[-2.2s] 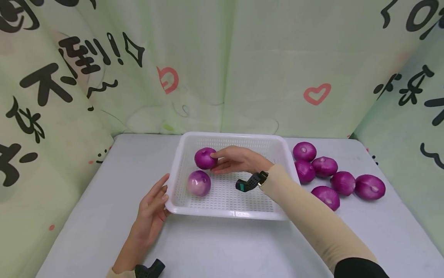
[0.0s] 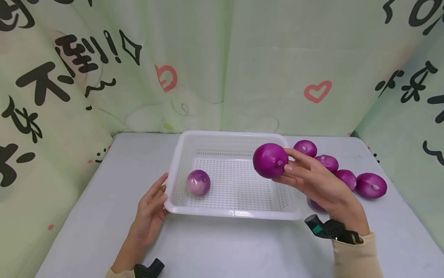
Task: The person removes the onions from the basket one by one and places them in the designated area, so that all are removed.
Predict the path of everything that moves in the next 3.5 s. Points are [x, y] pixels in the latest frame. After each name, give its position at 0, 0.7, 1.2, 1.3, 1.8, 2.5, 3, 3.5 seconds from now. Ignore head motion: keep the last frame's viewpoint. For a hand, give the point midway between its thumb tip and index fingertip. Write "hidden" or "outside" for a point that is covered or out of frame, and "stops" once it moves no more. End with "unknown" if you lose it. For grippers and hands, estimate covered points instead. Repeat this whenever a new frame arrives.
dark purple onion: [270, 161] [325, 153] [332, 157] [333, 159] [358, 174] [367, 198] [360, 202] [358, 202]
right hand: [286, 157] [339, 155] [349, 159] [350, 160] [372, 174] [383, 198] [377, 201] [373, 201]

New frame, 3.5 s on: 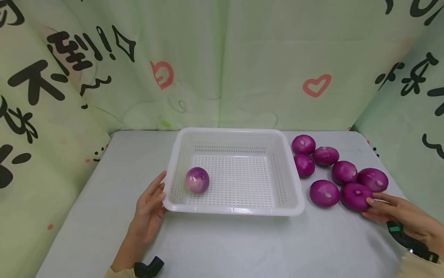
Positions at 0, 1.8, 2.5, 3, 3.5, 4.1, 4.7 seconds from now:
right hand: [372, 195] [367, 189] [313, 168] [272, 157] [233, 161] [213, 168] [208, 173]

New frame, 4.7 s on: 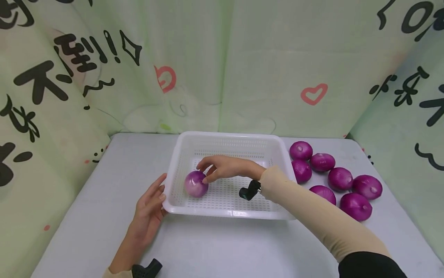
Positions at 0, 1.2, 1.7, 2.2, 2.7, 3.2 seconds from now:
pale purple and white onion: [196, 184] [196, 186] [203, 180] [222, 170] [240, 157] [274, 137]
right hand: [208, 176] [202, 184] [210, 178] [229, 167] [247, 154] [279, 136]

